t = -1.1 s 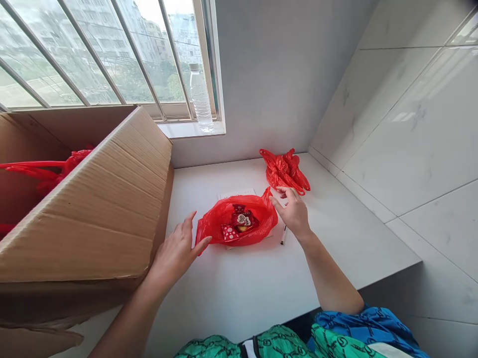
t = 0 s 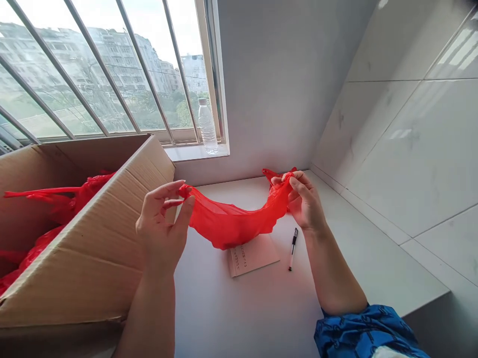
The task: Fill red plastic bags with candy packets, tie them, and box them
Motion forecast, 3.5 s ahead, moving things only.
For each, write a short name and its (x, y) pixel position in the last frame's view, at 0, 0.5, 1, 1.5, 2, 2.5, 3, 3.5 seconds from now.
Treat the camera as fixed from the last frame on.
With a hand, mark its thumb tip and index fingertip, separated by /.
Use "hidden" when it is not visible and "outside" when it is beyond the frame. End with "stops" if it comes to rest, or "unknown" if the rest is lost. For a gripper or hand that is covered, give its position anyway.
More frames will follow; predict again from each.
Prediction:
red plastic bag of candy: (235, 225) (243, 236) (246, 234) (240, 240) (241, 237) (246, 247) (245, 241) (245, 241)
left hand: (193, 199)/(181, 184) (238, 221)/(241, 199) (237, 216)/(236, 194) (232, 207)/(245, 206) (214, 211)/(212, 207) (243, 240)/(242, 222) (241, 231)/(240, 220) (241, 231)/(242, 223)
right hand: (291, 178)/(286, 180) (241, 210)/(230, 204) (253, 209)/(245, 222) (247, 215)/(247, 215) (276, 256)/(284, 261) (252, 252)/(246, 220) (241, 242)/(243, 217) (241, 242)/(244, 221)

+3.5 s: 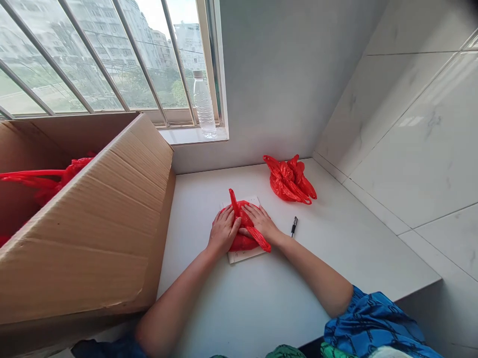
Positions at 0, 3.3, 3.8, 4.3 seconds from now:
right hand: (238, 229)/(242, 209) (239, 240)/(241, 246) (239, 242)/(240, 245) (302, 170)/(305, 168)

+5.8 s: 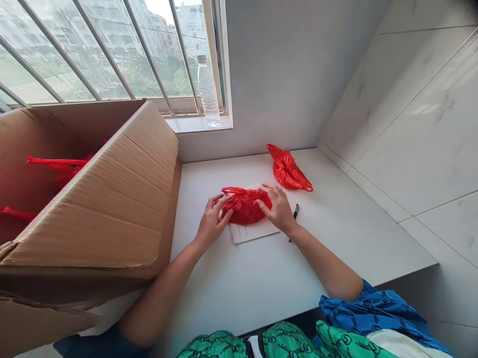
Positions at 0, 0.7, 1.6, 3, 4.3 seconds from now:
red plastic bag of candy: (246, 205) (244, 208) (246, 222) (245, 226) (251, 222)
left hand: (230, 211)/(232, 199) (230, 213)/(233, 200) (240, 217)/(242, 216) (243, 212)/(246, 216) (238, 208)/(240, 212)
right hand: (258, 202)/(257, 189) (253, 211)/(248, 200) (252, 214)/(257, 217) (255, 212)/(255, 211) (268, 207)/(271, 203)

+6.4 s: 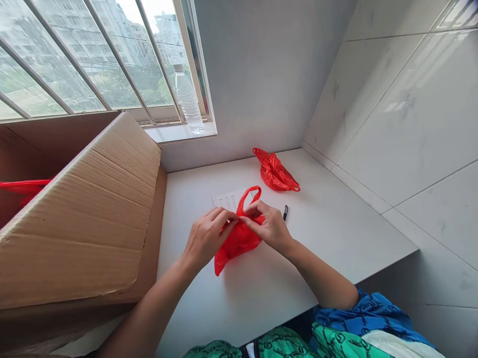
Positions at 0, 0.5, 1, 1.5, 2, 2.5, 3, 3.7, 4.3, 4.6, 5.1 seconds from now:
red plastic bag of candy: (239, 238) (239, 236) (244, 231) (223, 210) (232, 228) (236, 226) stops
left hand: (235, 220)/(236, 222) (234, 225)/(236, 219) (231, 221)/(227, 204) (164, 192)/(192, 185) (218, 216)/(210, 236) (227, 239)/(219, 239) (223, 243)/(224, 216) (231, 216)/(235, 210) (227, 208)/(227, 214) (229, 210)/(232, 215) (232, 226)/(232, 222)
right hand: (243, 220)/(246, 217) (248, 218)/(251, 209) (256, 206)/(255, 199) (263, 171)/(256, 174) (267, 203)/(274, 201) (265, 222)/(264, 199) (256, 230)/(254, 214) (253, 210)/(251, 211) (245, 209)/(251, 218) (240, 220)/(242, 219) (253, 208)/(247, 207)

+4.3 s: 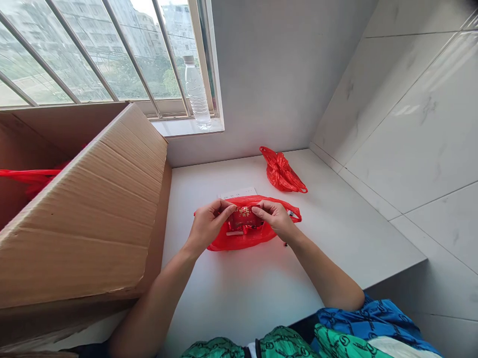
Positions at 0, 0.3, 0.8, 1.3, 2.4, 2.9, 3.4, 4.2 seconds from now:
red and gold candy packet: (245, 214) (245, 213) (252, 207) hidden hidden hidden hidden hidden
red and white candy packet: (235, 229) (235, 229) (234, 224) (241, 214) (247, 218) hidden hidden hidden
dark candy packet with white ends: (256, 221) (256, 221) (256, 221) hidden hidden (247, 220) (247, 222) (244, 219)
left hand: (235, 207)/(234, 213) (238, 209)/(239, 214) (238, 225)/(238, 221) (240, 217)/(241, 220) (240, 212)/(241, 207) (243, 222)/(243, 205) (238, 217)/(245, 207) (242, 214)/(237, 211)
right hand: (254, 209)/(259, 218) (248, 219)/(249, 218) (260, 208)/(254, 206) (250, 217)/(245, 206) (253, 218)/(249, 213) (250, 219)/(248, 215) (252, 217)/(249, 216) (252, 213)/(246, 203)

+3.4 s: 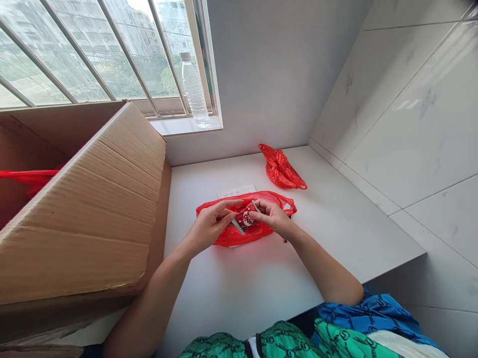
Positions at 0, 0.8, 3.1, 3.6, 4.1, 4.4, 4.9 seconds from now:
red plastic bag of candy: (243, 224) (243, 224) (244, 222) (240, 202) (244, 219) (244, 214) (241, 214)
left hand: (237, 214)/(243, 204) (240, 211)/(236, 208) (214, 229)/(213, 228) (157, 150)/(139, 131) (238, 177)/(239, 165) (240, 190)/(226, 161) (232, 185)/(235, 173)
right hand: (250, 214)/(248, 213) (250, 209)/(245, 200) (293, 208)/(294, 211) (305, 136)/(294, 139) (238, 191)/(234, 159) (249, 168)/(235, 166) (243, 185)/(239, 180)

